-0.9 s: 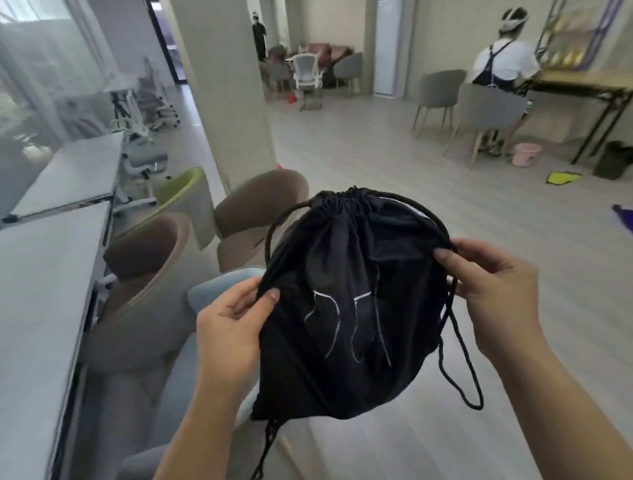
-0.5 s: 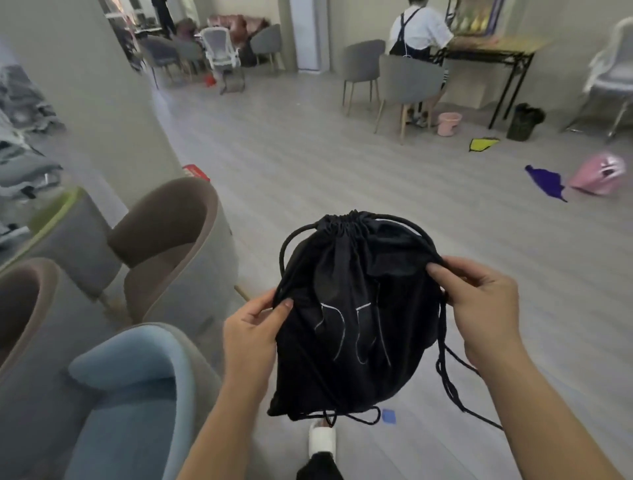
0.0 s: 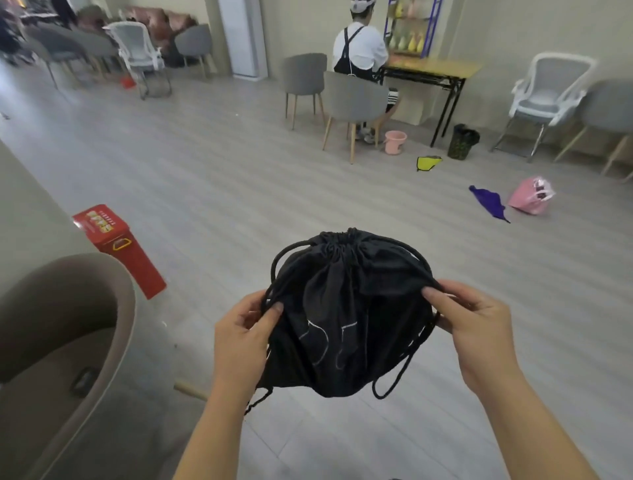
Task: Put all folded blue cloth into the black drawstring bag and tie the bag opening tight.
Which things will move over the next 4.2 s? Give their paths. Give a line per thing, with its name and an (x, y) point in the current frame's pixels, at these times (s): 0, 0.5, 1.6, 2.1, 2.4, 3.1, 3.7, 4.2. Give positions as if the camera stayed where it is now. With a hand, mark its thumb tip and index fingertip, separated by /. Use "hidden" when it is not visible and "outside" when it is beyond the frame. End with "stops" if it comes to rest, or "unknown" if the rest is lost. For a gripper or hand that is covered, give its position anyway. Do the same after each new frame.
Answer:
black drawstring bag: (346, 312) (294, 178) (167, 95) (93, 77) (38, 72) outside outside outside
left hand: (278, 308)/(282, 296) (253, 190)/(256, 176) (145, 101)/(142, 95) (68, 84)/(66, 78) (14, 82)/(10, 75) outside outside outside
right hand: (425, 292)/(424, 281) (330, 161)/(328, 155) (185, 84)/(182, 81) (106, 66)/(103, 64) (50, 59)/(47, 57) outside outside outside

